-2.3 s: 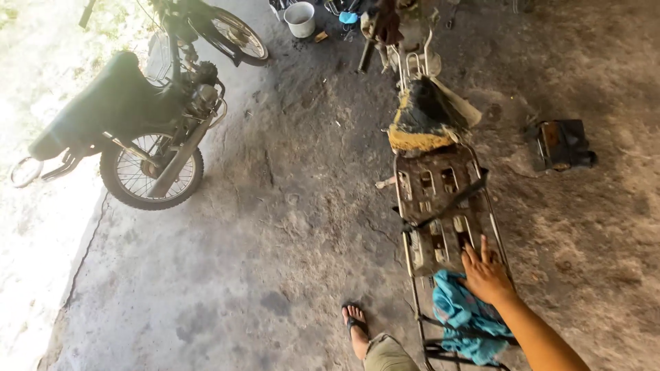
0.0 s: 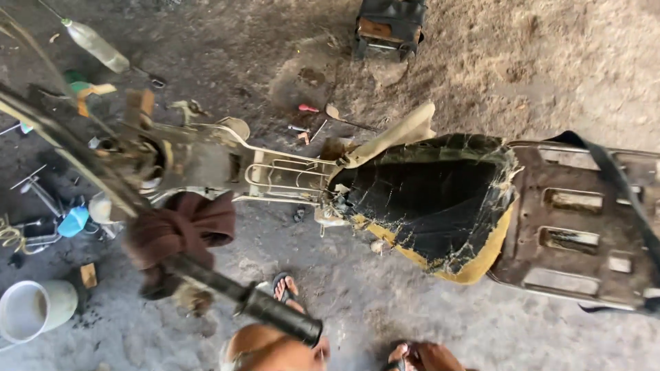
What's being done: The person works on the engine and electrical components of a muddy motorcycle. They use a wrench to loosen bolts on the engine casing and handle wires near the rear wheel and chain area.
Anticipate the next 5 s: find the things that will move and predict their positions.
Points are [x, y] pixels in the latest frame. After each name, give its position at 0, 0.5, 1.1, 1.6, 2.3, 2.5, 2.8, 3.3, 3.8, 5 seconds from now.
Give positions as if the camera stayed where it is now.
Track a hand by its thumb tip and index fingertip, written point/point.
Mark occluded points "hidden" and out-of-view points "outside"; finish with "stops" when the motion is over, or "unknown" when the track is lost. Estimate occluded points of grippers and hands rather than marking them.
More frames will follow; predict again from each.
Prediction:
left hand: [315, 357]/[313, 353] [348, 220]/[350, 213] [351, 214]/[352, 201] [357, 220]/[359, 207] [351, 213]/[355, 206] [354, 218]/[358, 215] [366, 225]/[368, 219] [361, 212]/[364, 214] [359, 214]/[359, 212] [359, 213]/[358, 220]

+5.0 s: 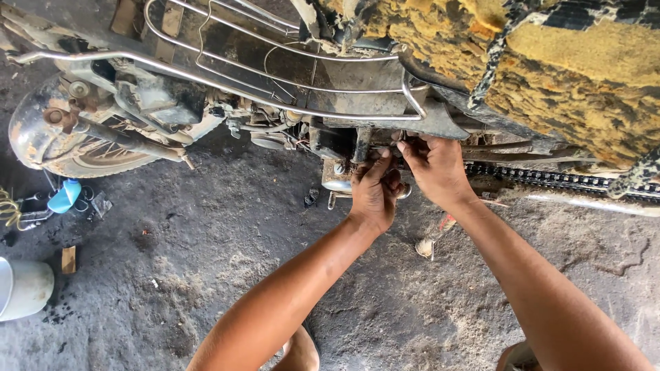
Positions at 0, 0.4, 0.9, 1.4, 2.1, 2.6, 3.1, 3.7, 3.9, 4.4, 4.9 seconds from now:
left hand: [387, 150]/[384, 164] [382, 152]/[389, 163] [395, 143]/[390, 129] [399, 145]/[395, 143] [383, 136]/[386, 132] [330, 118]/[332, 126] [380, 123]/[383, 126] [378, 130]/[384, 136] [375, 128]/[383, 137] [383, 135]/[388, 142] [386, 140]/[390, 145]
right hand: [401, 147]/[399, 141] [397, 148]/[396, 150] [403, 149]/[402, 147] [408, 142]/[407, 141] [422, 160]/[421, 148] [440, 133]/[425, 134] [454, 144]/[446, 136] [444, 135]/[440, 126] [449, 136]/[445, 124] [449, 142]/[447, 128] [437, 121]/[434, 107]

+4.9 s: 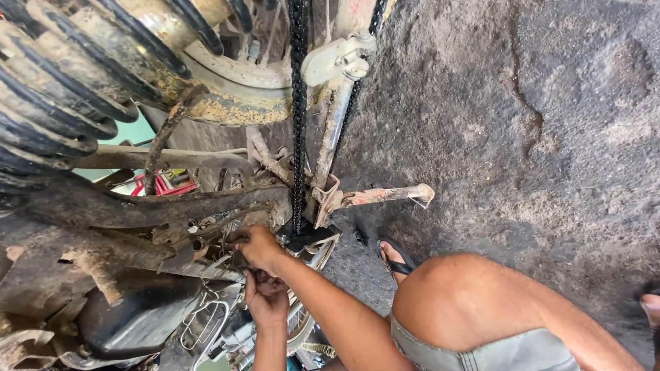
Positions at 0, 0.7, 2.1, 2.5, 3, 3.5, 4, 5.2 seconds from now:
right hand: [233, 247]/[228, 241] [232, 262]/[225, 249] [232, 244]/[237, 240] [237, 244]/[242, 234] [247, 263]/[244, 256] [250, 269]/[243, 267] [240, 278]/[247, 268] [224, 170]/[223, 167]

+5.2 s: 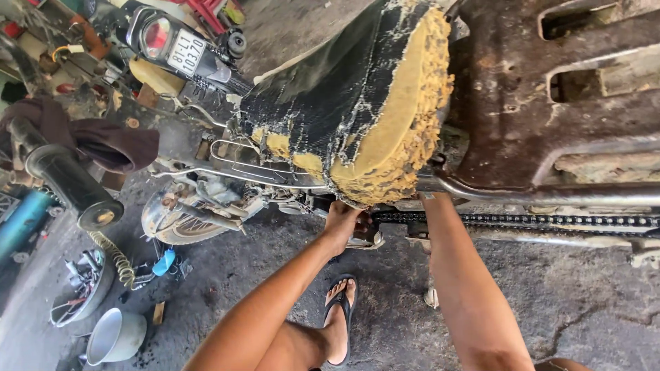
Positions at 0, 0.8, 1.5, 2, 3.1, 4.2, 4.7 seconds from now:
thin wire bundle with white plastic connector: hidden hidden hidden hidden [380, 227] [367, 222] [364, 221]
left hand: [365, 201]/[367, 205] [400, 217]/[399, 211] [383, 230]/[381, 224] [390, 242]/[373, 230] [383, 226]/[388, 229] [357, 211]/[367, 215] [352, 215]/[364, 219]
right hand: [433, 146]/[421, 139] [394, 192]/[403, 178] [421, 204]/[427, 198] [392, 241]/[391, 237] [392, 234]/[395, 235] [409, 250]/[412, 248] [408, 235]/[396, 226]

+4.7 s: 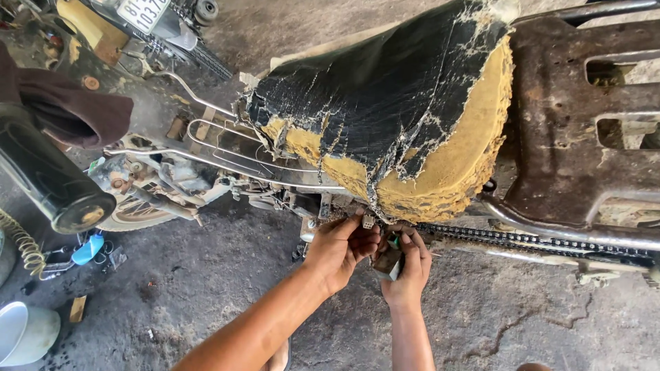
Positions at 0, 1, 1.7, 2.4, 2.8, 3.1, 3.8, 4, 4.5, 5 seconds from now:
small grey electrical module with green socket: [389, 262] hidden [404, 264] [404, 263] [412, 262] [410, 263] [399, 272] [404, 266] [398, 265] [412, 264]
thin wire bundle with white plastic connector: [368, 222] [376, 249] hidden hidden hidden hidden [395, 234] [394, 233] [376, 235] [367, 240]
left hand: [357, 214]/[367, 220] [373, 258]/[374, 269] [353, 215]/[338, 194] [336, 218]/[337, 211] [336, 219]/[338, 214] [322, 225]/[328, 203] [396, 237]/[390, 235] [385, 244]/[388, 231] [365, 247]/[371, 232] [358, 248]/[369, 226]
right hand: [408, 238]/[396, 229] [379, 245]/[377, 245] [426, 235]/[413, 224] [418, 233]/[400, 224] [439, 234]/[424, 229] [433, 233]/[419, 227] [398, 243]/[395, 239] [404, 235]/[402, 234] [397, 236]/[396, 235] [419, 235]/[421, 234]

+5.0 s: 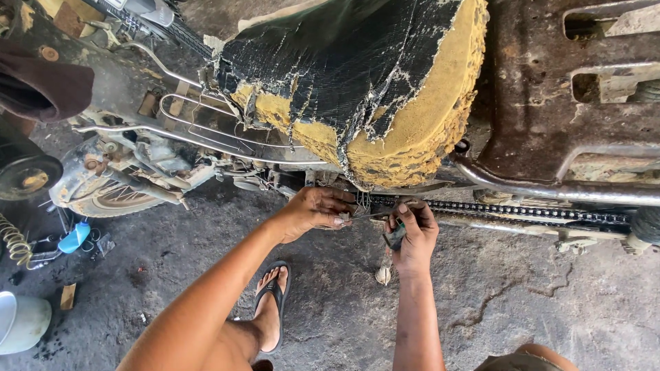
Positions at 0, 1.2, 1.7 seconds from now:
small grey electrical module with green socket: [395, 236] [391, 255] [387, 249]
right hand: [402, 207]/[404, 207] [417, 222]/[407, 227] [413, 213]/[402, 220]

